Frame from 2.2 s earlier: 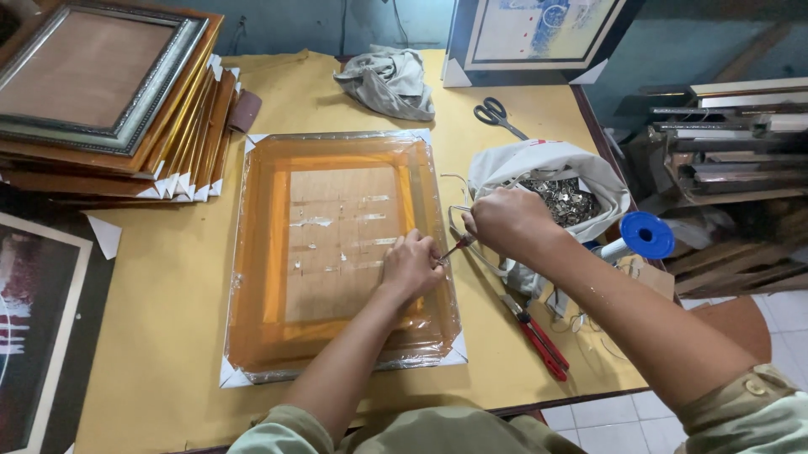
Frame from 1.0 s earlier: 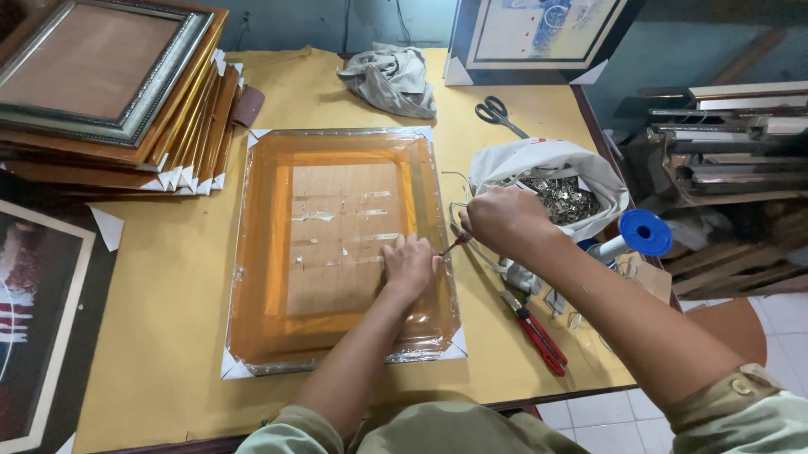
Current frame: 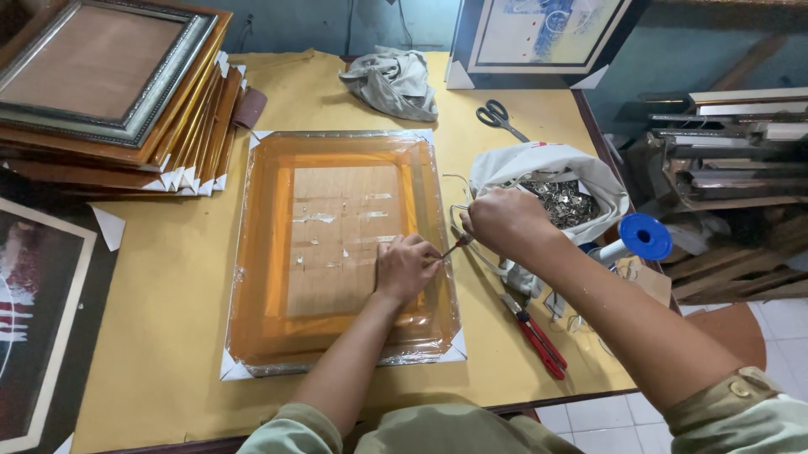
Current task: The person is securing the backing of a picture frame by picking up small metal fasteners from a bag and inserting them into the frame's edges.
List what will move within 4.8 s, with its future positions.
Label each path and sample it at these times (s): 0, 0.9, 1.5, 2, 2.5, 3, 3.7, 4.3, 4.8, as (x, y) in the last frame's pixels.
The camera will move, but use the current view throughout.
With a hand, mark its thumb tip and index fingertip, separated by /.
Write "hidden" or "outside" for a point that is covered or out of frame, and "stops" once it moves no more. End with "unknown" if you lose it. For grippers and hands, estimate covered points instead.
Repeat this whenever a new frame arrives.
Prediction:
right hand: (467, 215)/(483, 226) (459, 236)/(465, 243) (484, 228)/(472, 246) (468, 241)/(480, 227) (465, 222)/(480, 228) (471, 236)/(472, 235) (467, 232)/(487, 238) (478, 221)/(494, 231) (473, 232)/(487, 234)

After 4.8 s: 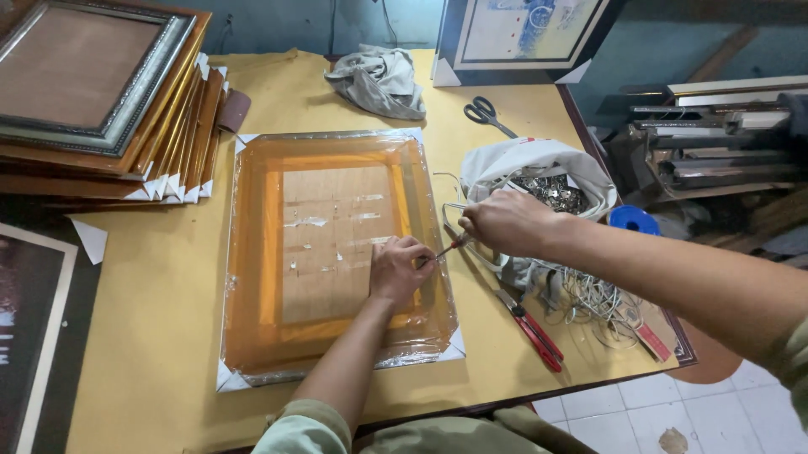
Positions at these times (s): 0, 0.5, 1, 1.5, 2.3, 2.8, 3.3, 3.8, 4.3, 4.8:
right hand: (465, 229)/(479, 230) (471, 242)/(462, 242) (485, 241)/(465, 245) (472, 227)/(475, 220) (496, 231)/(473, 240) (470, 228)/(471, 232) (461, 214)/(466, 226) (463, 235)/(451, 242) (470, 232)/(460, 239) (476, 246)/(461, 215)

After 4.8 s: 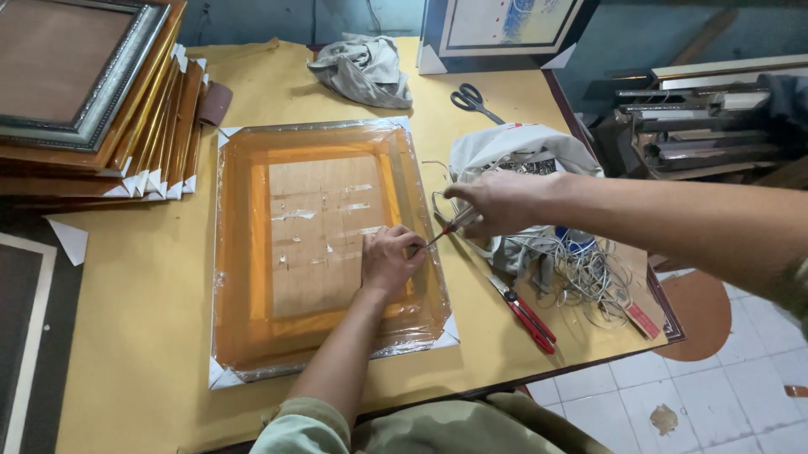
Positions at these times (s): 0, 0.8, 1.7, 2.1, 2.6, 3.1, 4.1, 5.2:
right hand: (468, 234)/(452, 203) (474, 224)/(468, 226) (459, 220)/(450, 225) (449, 217)/(446, 226) (444, 216)/(449, 223) (448, 210)/(452, 217) (438, 221)/(445, 210) (464, 219)/(457, 227)

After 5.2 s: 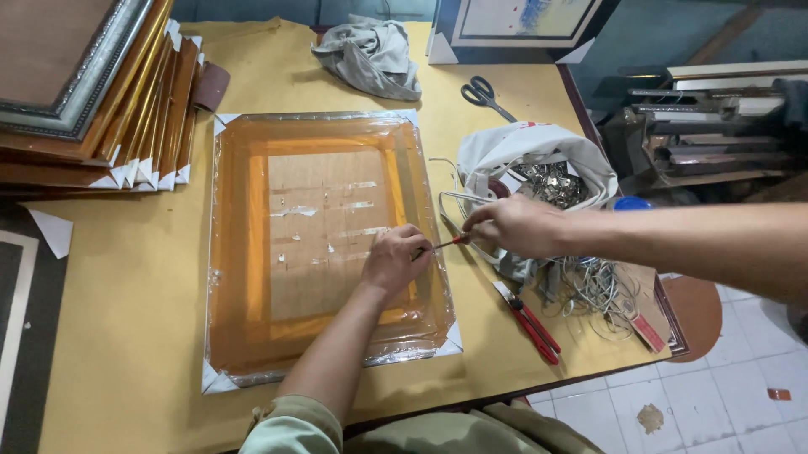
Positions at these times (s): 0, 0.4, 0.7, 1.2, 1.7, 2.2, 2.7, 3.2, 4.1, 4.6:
screwdriver with red and dark handle: (465, 238) (459, 237) (454, 233) (455, 240) (449, 229) (449, 237) (449, 236) (455, 236) (479, 273) (459, 276)
left hand: (429, 255)/(426, 253) (428, 253)/(426, 252) (428, 254)/(426, 252) (428, 254)/(426, 251) (428, 254)/(426, 251) (428, 253)/(425, 253) (428, 254)/(424, 253) (426, 251)/(424, 254) (407, 216)/(415, 216) (380, 274)/(372, 261)
right hand: (475, 227)/(466, 233) (486, 231)/(478, 237) (457, 232)/(443, 232) (472, 244)/(470, 248) (447, 232)/(447, 208) (458, 242)/(451, 240) (480, 240)/(460, 238) (466, 240)/(453, 239) (486, 307)/(480, 288) (457, 301)/(447, 297)

